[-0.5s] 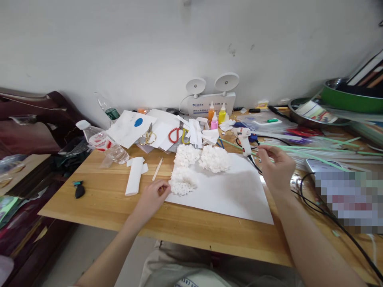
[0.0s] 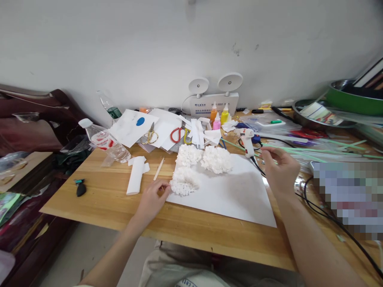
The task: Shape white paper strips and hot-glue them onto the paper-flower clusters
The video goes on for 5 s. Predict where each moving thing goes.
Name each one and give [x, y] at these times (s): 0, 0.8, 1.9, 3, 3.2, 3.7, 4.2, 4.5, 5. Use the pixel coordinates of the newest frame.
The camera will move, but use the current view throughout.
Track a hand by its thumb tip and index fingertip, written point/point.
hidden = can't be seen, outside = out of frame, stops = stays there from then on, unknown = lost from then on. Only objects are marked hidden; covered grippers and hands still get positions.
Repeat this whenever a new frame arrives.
left hand: [169, 187]/[171, 190] [172, 188]/[173, 187] [181, 156]/[183, 157] [192, 137]/[194, 138] [194, 139]/[194, 139] [194, 139]/[193, 139] [194, 140]/[196, 136] [194, 138]/[195, 136] [195, 129]/[194, 132]

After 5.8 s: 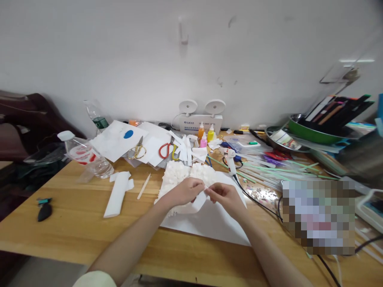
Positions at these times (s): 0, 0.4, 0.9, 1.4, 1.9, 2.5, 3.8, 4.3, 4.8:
small white paper strip: [200, 200] [198, 190] [190, 199] [191, 198] [193, 196] [193, 195] [189, 187] [188, 185] [195, 187]
left hand: [205, 187]/[201, 196] [194, 193]/[191, 198] [188, 200]/[188, 204] [193, 199]/[193, 205] [194, 197]/[194, 202] [195, 196]/[197, 198] [194, 188]/[194, 192] [191, 185]/[191, 188] [196, 191]/[200, 191]
right hand: [206, 190]/[207, 195] [204, 191]/[204, 193] [197, 199]/[197, 199] [197, 199]/[197, 199] [198, 198]/[199, 199] [196, 198]/[197, 201] [304, 204]/[301, 212] [190, 192]/[190, 184] [198, 189]/[198, 187]

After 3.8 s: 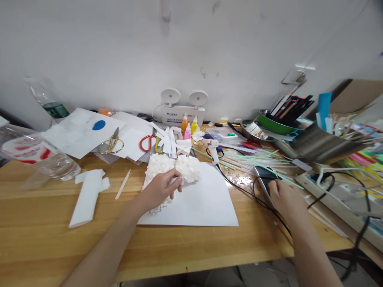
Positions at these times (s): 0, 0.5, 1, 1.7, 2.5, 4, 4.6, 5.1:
small white paper strip: [177, 180] [176, 178] [183, 179] [183, 182] [183, 185] [181, 185] [207, 163] [188, 185]
left hand: [182, 180]/[181, 184] [179, 177]/[179, 180] [185, 182]/[188, 183] [182, 185]/[186, 186] [184, 187]/[185, 188] [181, 184]/[181, 187] [166, 165]/[168, 158] [190, 187]/[190, 184]
right hand: [273, 184]/[271, 191] [178, 185]/[178, 176] [186, 181]/[186, 179] [188, 182]/[186, 177] [186, 185]/[185, 184] [186, 187]/[186, 187] [212, 164]/[213, 163] [191, 185]/[191, 185]

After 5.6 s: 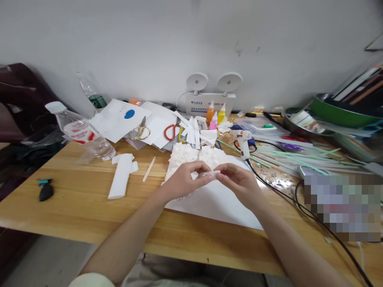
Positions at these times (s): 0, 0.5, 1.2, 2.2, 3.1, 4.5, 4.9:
left hand: [215, 176]/[213, 179] [209, 174]/[208, 175] [209, 176]/[212, 178] [211, 176]/[211, 176] [207, 175]/[210, 177] [212, 174]/[214, 175] [211, 172]/[213, 176]

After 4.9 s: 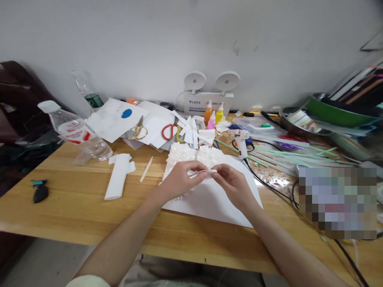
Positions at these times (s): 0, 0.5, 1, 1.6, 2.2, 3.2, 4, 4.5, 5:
left hand: [208, 173]/[210, 176] [207, 172]/[209, 174] [209, 172]/[213, 173] [209, 171]/[215, 171] [208, 171]/[211, 172] [210, 171]/[215, 172] [210, 175]/[216, 166] [210, 171]/[213, 172] [210, 169]/[210, 170]

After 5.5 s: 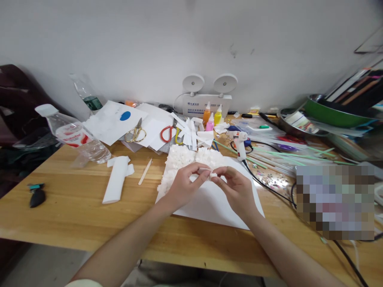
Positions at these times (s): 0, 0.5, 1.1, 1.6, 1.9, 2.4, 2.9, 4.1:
left hand: [210, 172]/[212, 173] [209, 173]/[214, 174] [209, 174]/[212, 163] [210, 173]/[212, 175] [211, 174]/[211, 174] [212, 174]/[214, 176] [214, 176]/[214, 176] [214, 176]/[212, 174]

